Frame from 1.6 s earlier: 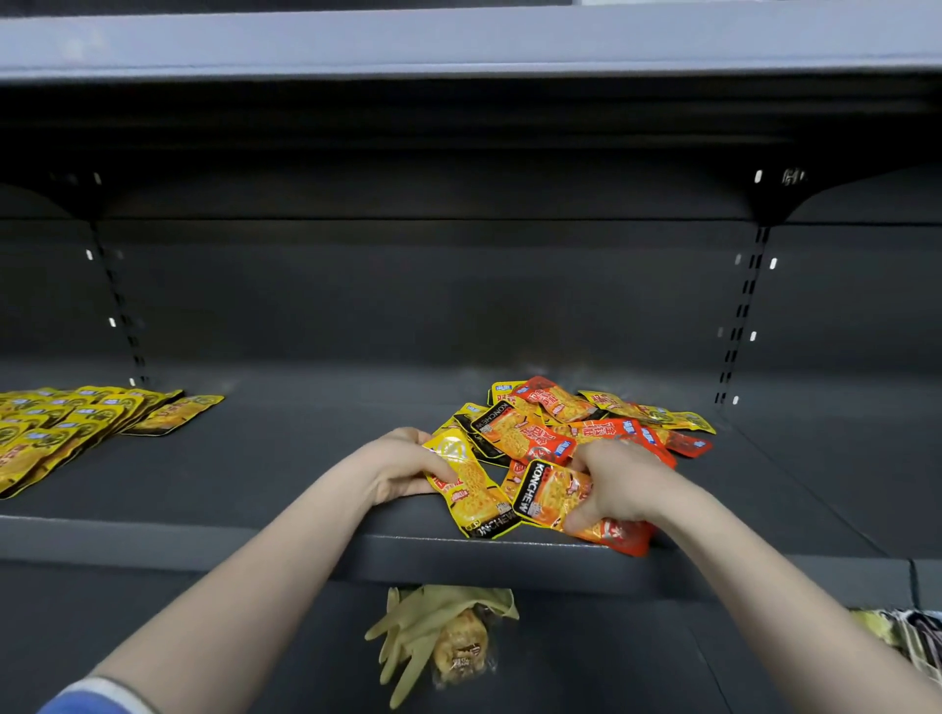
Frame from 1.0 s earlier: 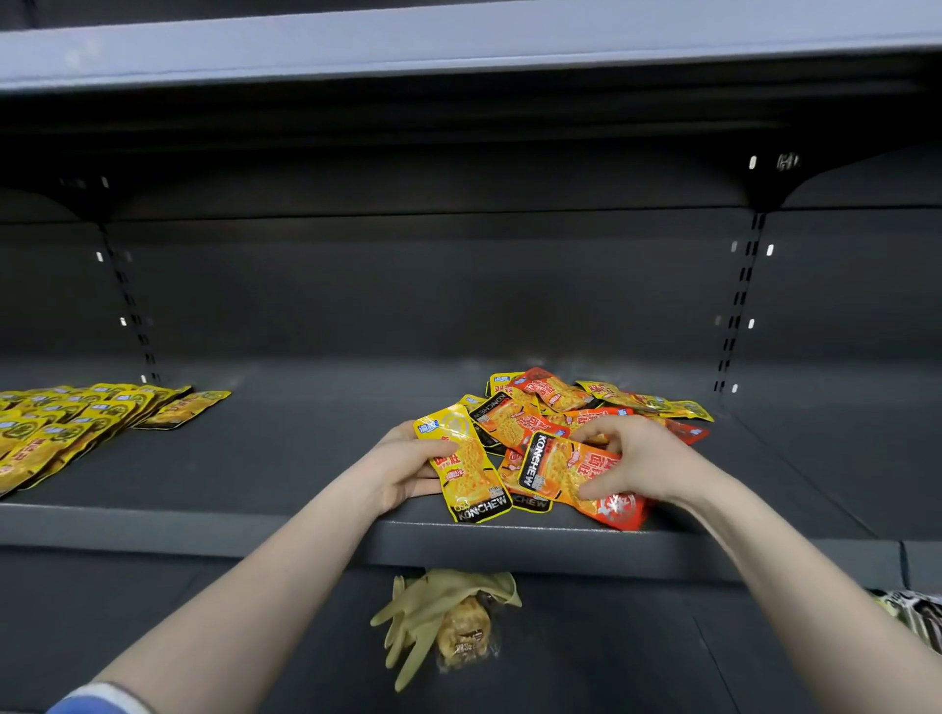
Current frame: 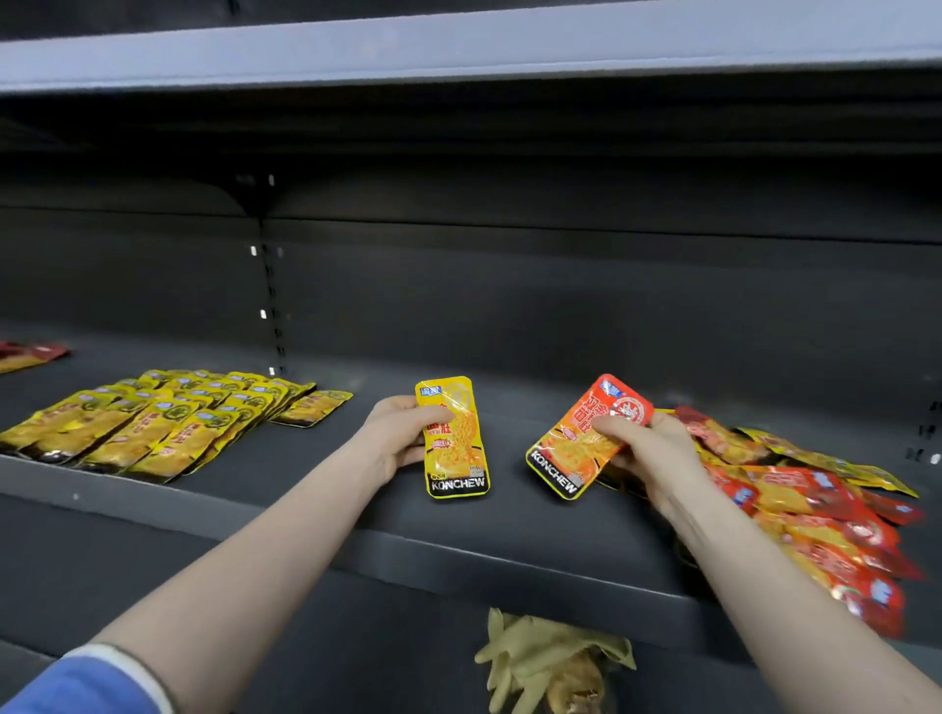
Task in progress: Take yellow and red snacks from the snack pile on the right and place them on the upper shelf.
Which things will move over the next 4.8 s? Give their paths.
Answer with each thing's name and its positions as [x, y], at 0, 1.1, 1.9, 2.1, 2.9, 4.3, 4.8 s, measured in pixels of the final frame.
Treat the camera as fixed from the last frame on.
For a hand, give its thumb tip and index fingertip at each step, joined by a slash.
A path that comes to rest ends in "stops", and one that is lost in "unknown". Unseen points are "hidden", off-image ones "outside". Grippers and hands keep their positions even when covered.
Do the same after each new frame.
yellow snack packet: [452, 437] [269, 399] [305, 415] stops
red snack packet: [589, 436] [374, 411] [377, 420] [378, 423] [378, 426] [218, 371] outside
left hand: [459, 420]/[457, 415] [285, 384]/[281, 378] [317, 397]/[312, 376] [320, 393]/[324, 376] [329, 408]/[343, 377] [173, 353]/[176, 341] outside
right hand: [596, 424]/[604, 417] [390, 399]/[389, 397] [391, 409]/[390, 408] [391, 414]/[391, 412] [390, 416]/[392, 416] [242, 359]/[255, 356] [15, 346]/[34, 345]

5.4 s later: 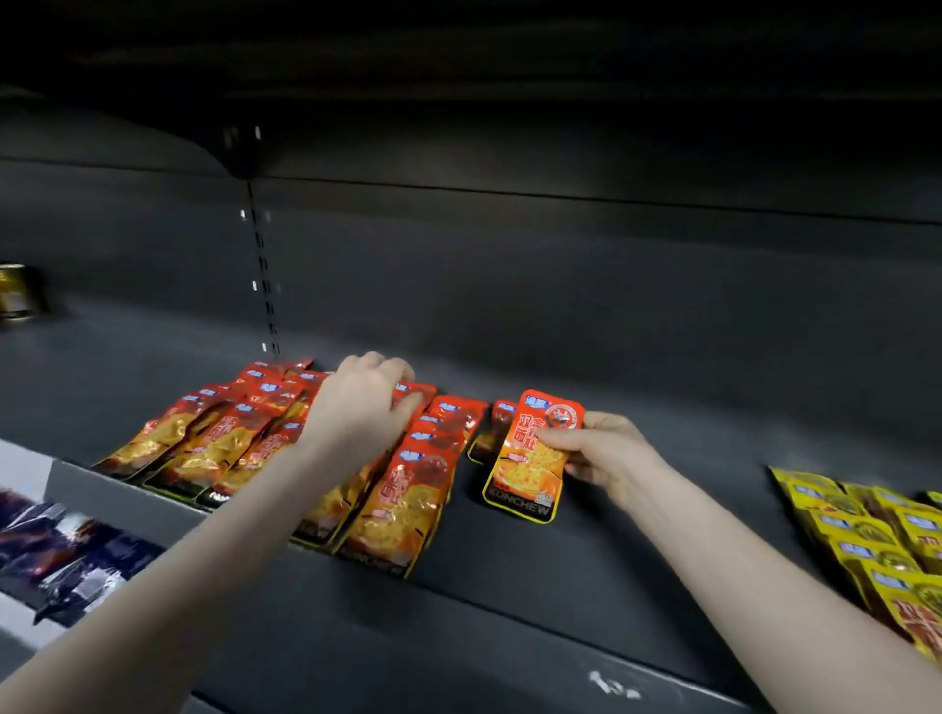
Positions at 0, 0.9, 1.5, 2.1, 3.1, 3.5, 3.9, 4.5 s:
red snack packet: [533, 455] [501, 449] stops
left hand: [421, 388]/[410, 375] [439, 378]/[441, 362] [445, 394]/[447, 378] [697, 479]/[683, 440] outside outside outside outside
right hand: [538, 434]/[545, 425] [504, 430]/[511, 432] [573, 457]/[593, 450] outside unknown

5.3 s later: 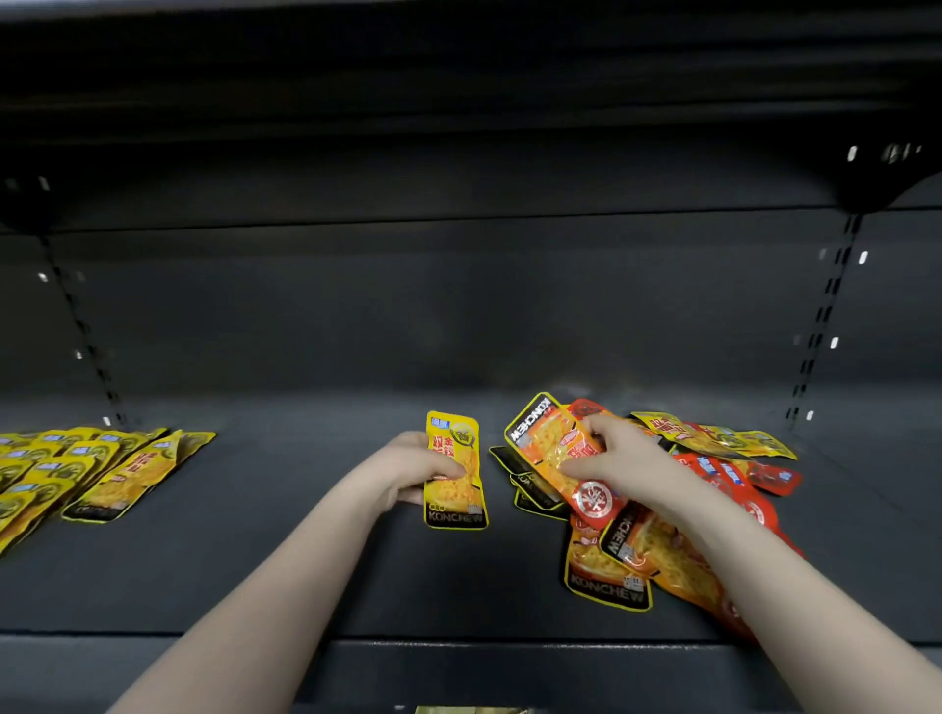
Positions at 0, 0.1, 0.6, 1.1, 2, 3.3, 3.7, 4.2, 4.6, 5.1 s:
yellow snack packet: [455, 470] [436, 464] [206, 455] outside [58, 499] [123, 509] [134, 502] [126, 502] [124, 488] [124, 488]
red snack packet: [564, 458] [557, 448] [344, 468] [101, 451] [155, 462] [165, 468] [160, 469] [141, 469] [25, 449] outside
left hand: [462, 476]/[464, 462] [444, 469]/[446, 455] [227, 465]/[231, 447] outside [53, 478]/[1, 468] [84, 529]/[149, 459] [98, 518]/[156, 457] [98, 486]/[143, 443] outside/[4, 421] outside
right hand: [558, 471]/[571, 454] [556, 463]/[562, 446] [352, 473]/[356, 449] [128, 459]/[138, 433] [184, 473]/[189, 451] [195, 480]/[202, 460] [191, 482]/[199, 461] [177, 481]/[183, 459] [83, 456]/[101, 435] outside

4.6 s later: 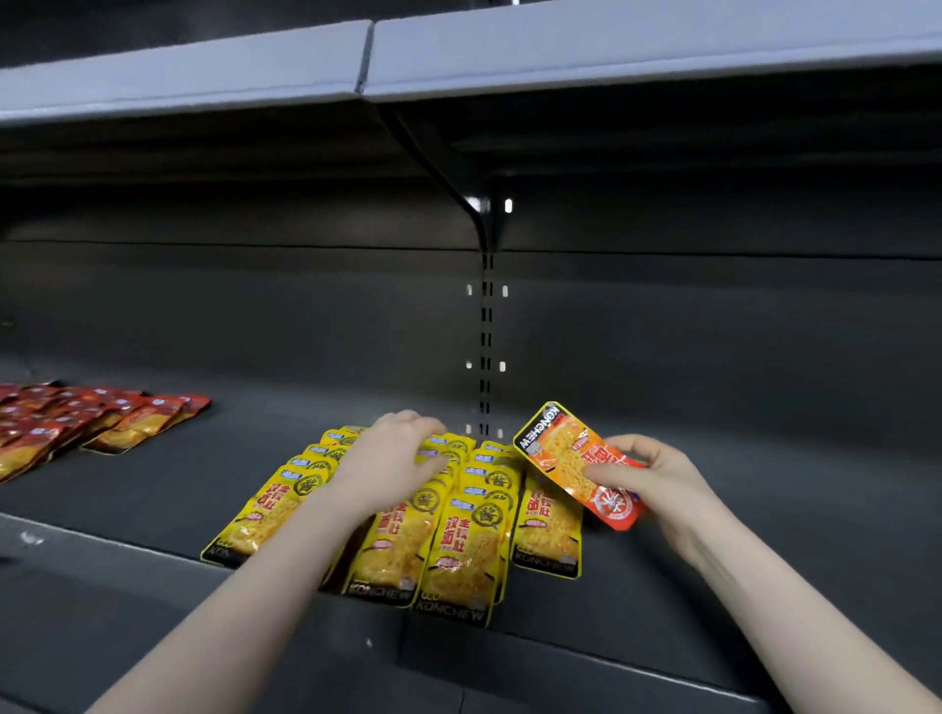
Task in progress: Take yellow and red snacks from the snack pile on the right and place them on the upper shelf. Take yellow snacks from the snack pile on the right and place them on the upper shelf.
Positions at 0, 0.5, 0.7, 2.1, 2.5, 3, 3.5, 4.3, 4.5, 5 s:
red snack packet: [580, 465] [248, 433] [162, 432] [115, 440] [123, 443] [122, 442] [104, 436] stops
left hand: [451, 452]/[452, 424] [123, 450]/[136, 420] [21, 442]/[39, 416] [44, 412]/[45, 400] [49, 417]/[52, 410] [43, 401]/[57, 392] [38, 394]/[60, 384] [401, 468]/[418, 438] [549, 499]/[557, 471] [881, 536]/[855, 497]
right hand: [585, 475]/[592, 455] [255, 435]/[279, 416] [164, 433]/[191, 413] [128, 421]/[144, 418] [132, 421]/[160, 412] [137, 414]/[179, 396] [140, 422]/[163, 418] [560, 603]/[574, 603] [719, 608]/[740, 611] outside

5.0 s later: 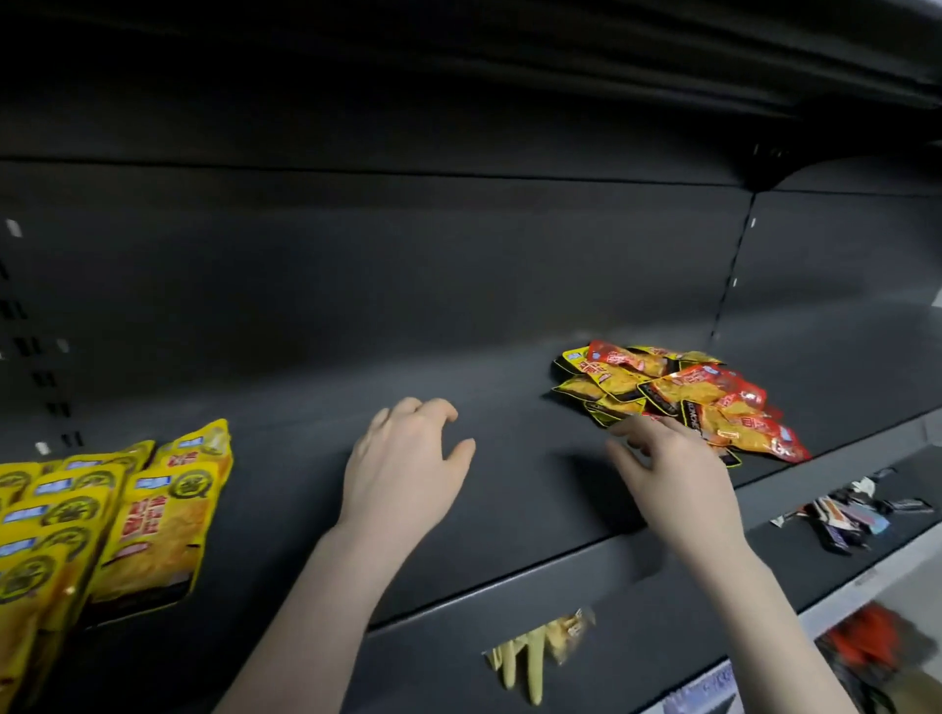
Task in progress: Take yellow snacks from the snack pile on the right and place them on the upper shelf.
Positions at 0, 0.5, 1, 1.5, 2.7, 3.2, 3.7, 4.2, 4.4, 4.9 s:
yellow snack packet: [601, 372] [601, 372] [601, 372] [593, 380] [545, 394] [483, 398] [94, 519] [99, 543] [123, 536] [155, 554]
red snack packet: [627, 359] [627, 359] [627, 359] [627, 359] [618, 357] [574, 354] [364, 422] [327, 449] stops
left hand: [466, 424]/[454, 395] [632, 377]/[600, 367] [621, 366]/[566, 364] [612, 385]/[577, 374] [556, 395]/[545, 385] [502, 395]/[480, 382] [150, 490]/[76, 412] [133, 505]/[112, 436] [164, 500]/[152, 432] [192, 517]/[173, 450]
right hand: [608, 439]/[609, 432] [725, 400]/[729, 397] [703, 405]/[715, 395] [696, 413]/[710, 398] [610, 366]/[613, 346] [557, 350]/[566, 339] [343, 420]/[353, 406] [296, 446]/[307, 433] stops

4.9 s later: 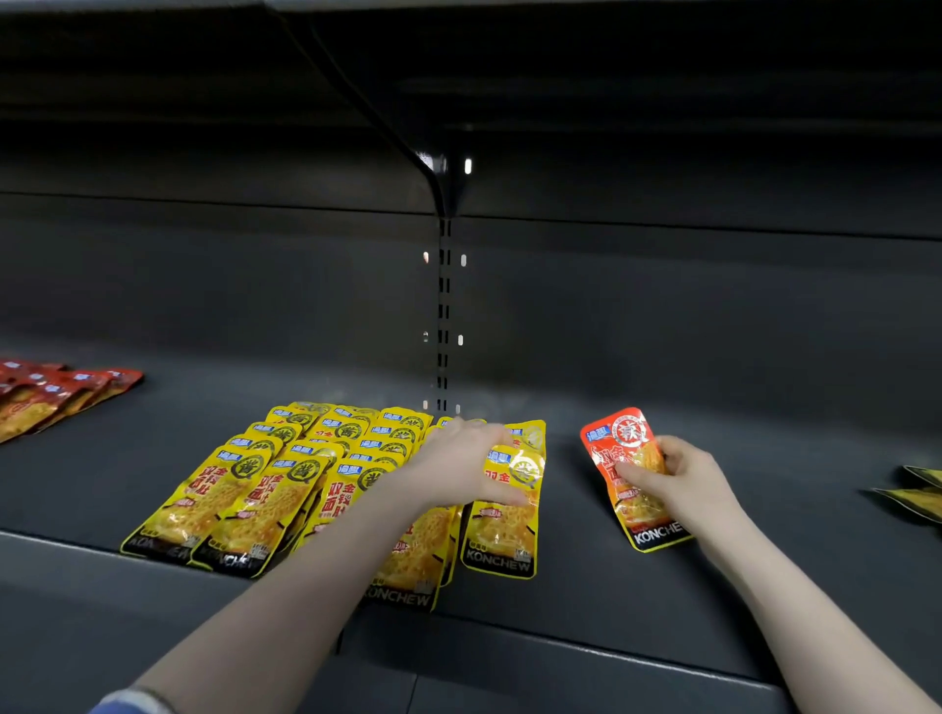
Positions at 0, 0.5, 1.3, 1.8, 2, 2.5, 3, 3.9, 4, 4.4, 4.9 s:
red snack packet: [637, 478] [640, 481] [624, 476] [389, 436] [233, 440] [38, 417] outside outside stops
left hand: [530, 494]/[514, 435] [527, 497]/[522, 442] [469, 448]/[450, 417] [201, 451]/[193, 416] outside outside outside outside outside outside outside
right hand: [613, 466]/[621, 457] [617, 465]/[623, 455] [602, 452]/[611, 451] [374, 414]/[386, 412] [224, 413]/[239, 413] [23, 394]/[49, 390] outside outside outside [15, 412]/[60, 400] [52, 478]/[45, 466]

